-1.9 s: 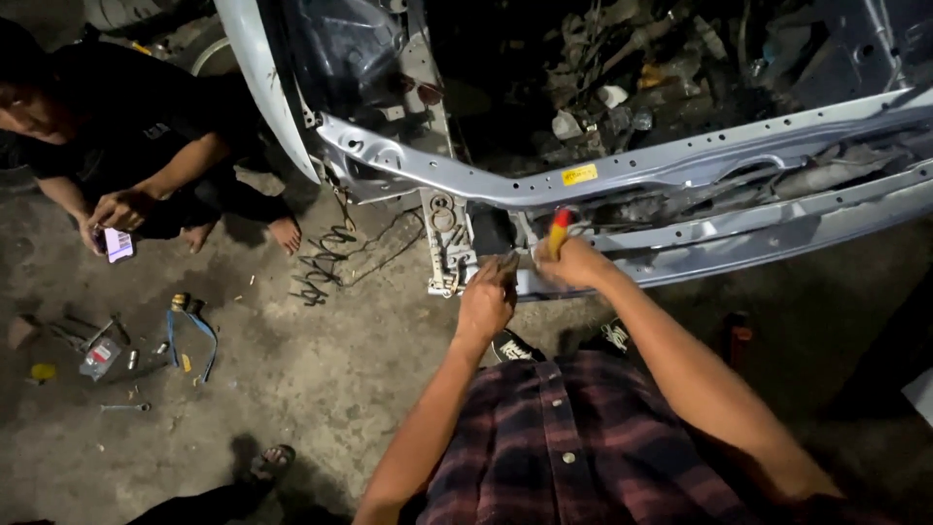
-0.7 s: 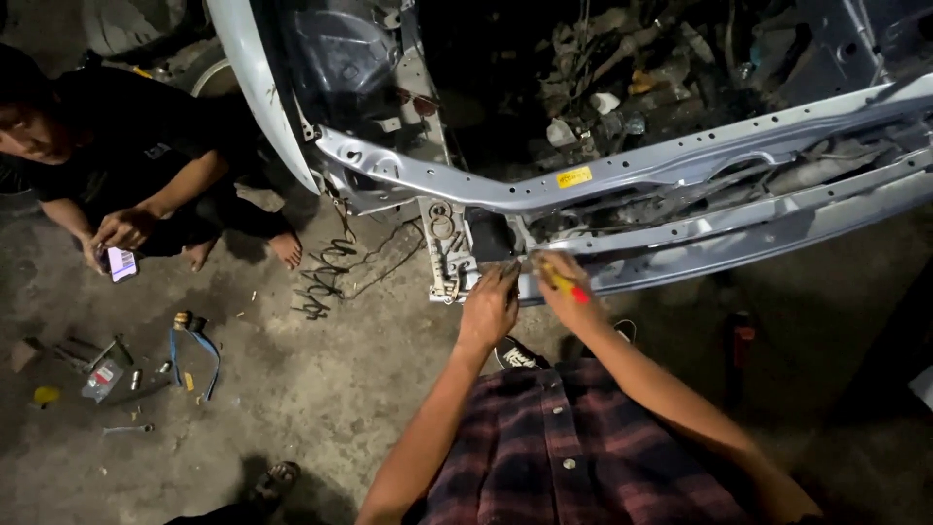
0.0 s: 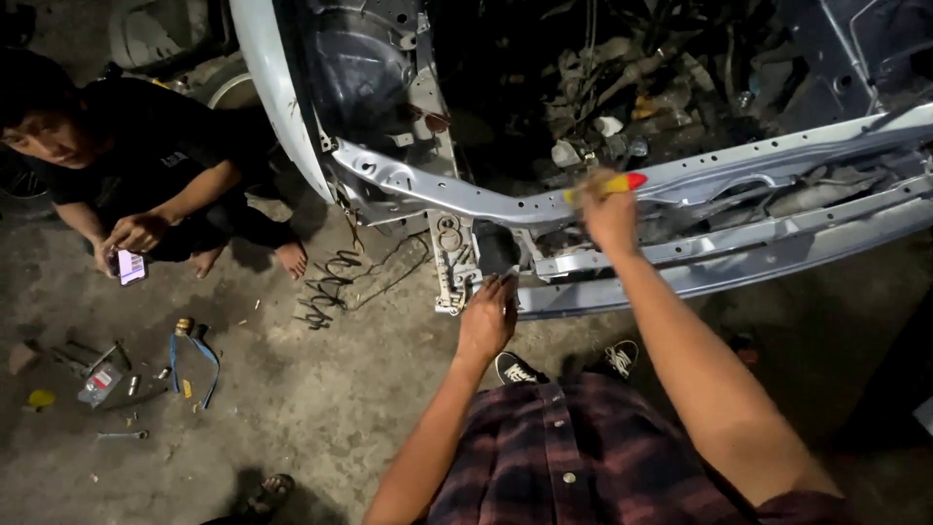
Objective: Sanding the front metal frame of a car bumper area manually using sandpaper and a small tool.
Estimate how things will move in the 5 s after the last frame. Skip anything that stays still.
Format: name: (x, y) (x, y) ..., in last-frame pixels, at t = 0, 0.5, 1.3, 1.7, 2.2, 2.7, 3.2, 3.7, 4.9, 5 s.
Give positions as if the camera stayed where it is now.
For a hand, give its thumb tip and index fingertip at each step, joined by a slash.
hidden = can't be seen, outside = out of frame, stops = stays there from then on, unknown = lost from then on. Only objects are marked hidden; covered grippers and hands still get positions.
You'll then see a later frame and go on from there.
yellow paintbrush with red tip: (606, 187) (626, 196) (579, 251) (646, 244) (584, 253) (556, 256) (558, 259) (565, 268) (458, 220) (438, 209)
reddish-brown sandpaper piece: (506, 284) (507, 280) (530, 285) (529, 295) (520, 269) (491, 241) (435, 248) (410, 246) (379, 209) (386, 199)
left hand: (512, 304)/(516, 280) (511, 305)/(514, 277) (540, 309)/(537, 282) (540, 316)/(534, 289) (527, 287)/(526, 261) (491, 265)/(494, 237) (435, 270)/(442, 242) (409, 270)/(417, 243) (383, 232)/(392, 204) (387, 223)/(397, 195)
right hand: (577, 198)/(586, 183) (585, 192)/(597, 181) (591, 214)/(608, 193) (617, 226)/(635, 211) (550, 228)/(546, 249) (520, 238)/(527, 251) (536, 240)/(550, 244) (549, 241)/(560, 250) (445, 218)/(443, 198) (407, 208)/(418, 193)

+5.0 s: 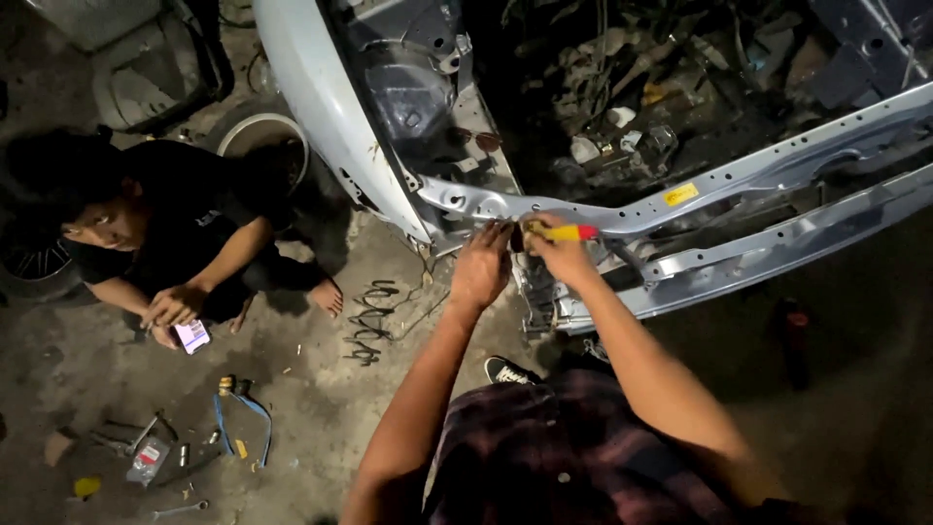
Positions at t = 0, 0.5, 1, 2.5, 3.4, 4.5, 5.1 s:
yellow paintbrush with red tip: (555, 233) (561, 219) (578, 204) (427, 191) (392, 185) (353, 144) (401, 182)
reddish-brown sandpaper piece: (503, 232) (494, 223) (500, 221) (370, 231) (381, 238) (330, 173) (332, 157)
left hand: (509, 255)/(513, 226) (501, 259)/(501, 223) (508, 247)/(505, 214) (378, 255)/(377, 226) (389, 251)/(380, 232) (332, 190)/(337, 169) (329, 177)/(341, 150)
right hand: (524, 237)/(529, 220) (535, 226)/(532, 209) (560, 211)/(551, 196) (401, 203)/(405, 184) (389, 195)/(387, 187) (348, 152)/(340, 136) (382, 200)/(399, 191)

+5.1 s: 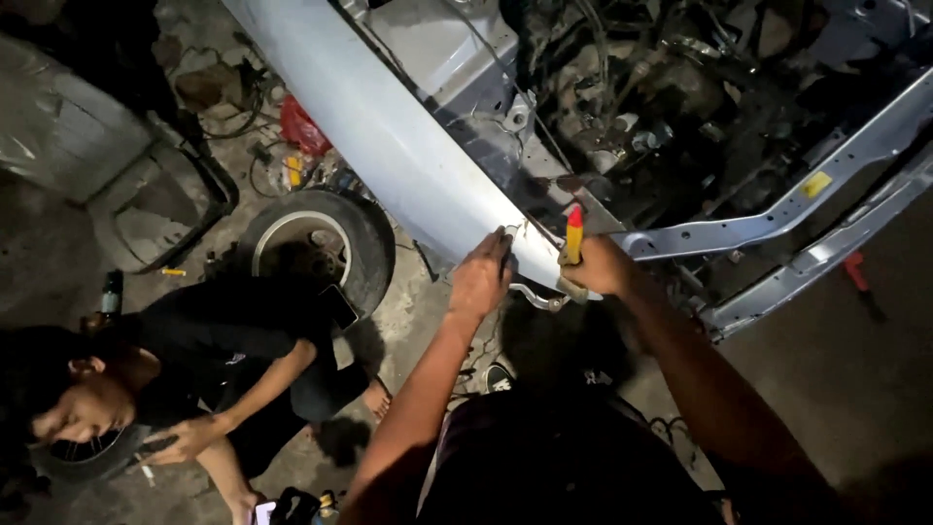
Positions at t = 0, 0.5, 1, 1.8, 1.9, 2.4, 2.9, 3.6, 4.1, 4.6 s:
yellow paintbrush with red tip: (573, 249) (578, 267) (587, 267) (547, 259) (564, 268) (575, 275) (562, 238) (555, 192) (557, 205) (569, 216)
reddish-brown sandpaper piece: (503, 245) (501, 249) (500, 250) (495, 269) (494, 272) (504, 264) (503, 265) (501, 266) (506, 265) (509, 263)
left hand: (508, 266)/(508, 236) (507, 266)/(507, 239) (505, 267)/(505, 240) (504, 277)/(504, 252) (503, 281)/(502, 256) (509, 278)/(510, 252) stops
right hand: (562, 273)/(568, 258) (568, 289)/(566, 274) (573, 298)/(581, 279) (539, 266)/(531, 255) (570, 295)/(575, 276) (576, 299)/(587, 282) (556, 260)/(572, 260) (526, 209)/(535, 192) (543, 235)/(547, 222) (566, 253)/(567, 238)

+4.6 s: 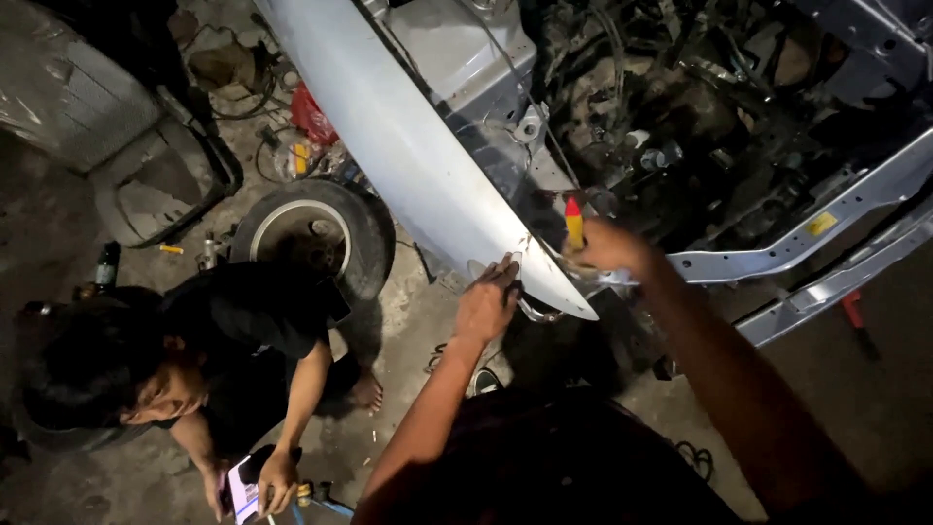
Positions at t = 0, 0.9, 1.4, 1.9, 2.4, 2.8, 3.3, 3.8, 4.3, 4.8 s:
yellow paintbrush with red tip: (574, 235) (579, 240) (588, 229) (611, 245) (617, 269) (620, 260) (603, 252) (546, 262) (548, 286) (516, 293)
reddish-brown sandpaper piece: (510, 277) (510, 278) (509, 279) (507, 281) (508, 283) (508, 282) (507, 282) (495, 288) (503, 302) (537, 313)
left hand: (516, 291)/(519, 263) (519, 296)/(519, 265) (517, 300)/(518, 266) (517, 301)/(517, 268) (515, 301)/(517, 266) (515, 302)/(515, 267) (516, 302)/(516, 266) (502, 307)/(503, 273) (522, 319)/(513, 277) (528, 313)/(533, 302)
right hand: (568, 272)/(570, 256) (574, 275)/(576, 259) (569, 258)/(580, 249) (579, 253)/(583, 238) (589, 272)/(604, 261) (592, 264)/(604, 258) (574, 262)/(580, 248) (541, 291)/(545, 273) (531, 315)/(555, 310) (538, 313)/(552, 303)

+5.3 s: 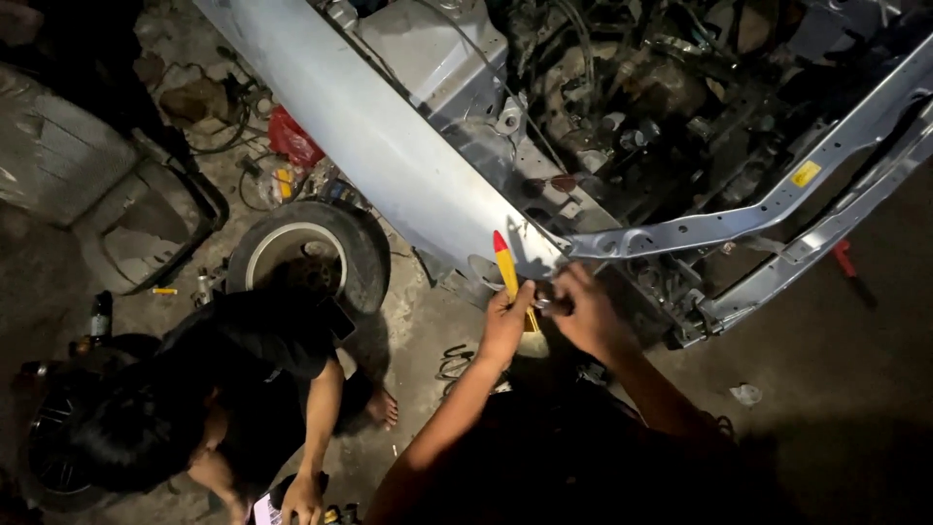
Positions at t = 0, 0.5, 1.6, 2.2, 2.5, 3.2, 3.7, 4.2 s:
yellow paintbrush with red tip: (512, 283) (489, 249) (486, 237) (484, 231) (486, 234) (508, 228) (523, 234) (515, 233)
reddish-brown sandpaper piece: (550, 295) (547, 244) (536, 236) (533, 230) (531, 224) (553, 254) (551, 246) (544, 235)
left hand: (529, 283)/(533, 304) (499, 252)/(488, 240) (486, 254)/(486, 231) (493, 241)/(484, 220) (499, 244)/(492, 229) (514, 228)/(503, 203) (523, 243)/(509, 211) (515, 247)/(508, 213)
right hand: (548, 312)/(562, 300) (529, 271)/(551, 241) (533, 242)/(547, 233) (536, 233)/(551, 227) (530, 227)/(548, 227) (551, 253)/(559, 243) (547, 241)/(552, 233) (542, 229)/(549, 225)

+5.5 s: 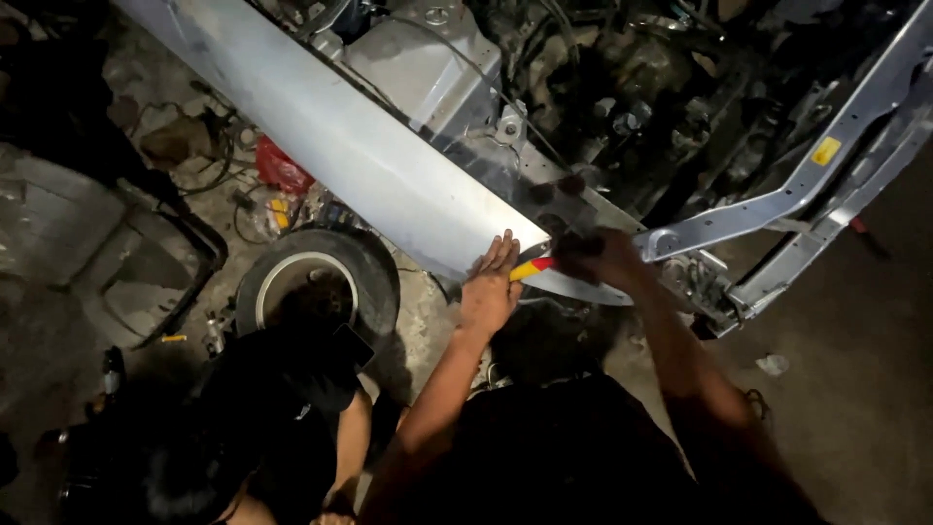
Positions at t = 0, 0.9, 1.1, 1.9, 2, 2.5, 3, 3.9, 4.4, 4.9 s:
yellow paintbrush with red tip: (522, 271) (519, 272) (519, 271) (497, 241) (500, 232) (562, 279) (565, 284) (619, 279) (626, 290) (634, 295)
reddish-brown sandpaper piece: (576, 261) (575, 262) (564, 253) (590, 274) (609, 281) (657, 231) (631, 253) stops
left hand: (515, 283)/(516, 240) (512, 284)/(514, 241) (510, 284)/(512, 241) (510, 236)/(505, 230) (515, 224)/(509, 214) (583, 274)/(574, 273) (578, 281)/(573, 270) (633, 283)/(634, 270) (650, 298)/(639, 304) (655, 301)/(640, 293)
right hand: (571, 257)/(582, 244) (572, 260)/(584, 254) (552, 248)/(563, 240) (592, 268)/(600, 255) (608, 283)/(624, 273) (661, 233)/(667, 221) (637, 250)/(632, 238) (645, 263)/(626, 230) stops

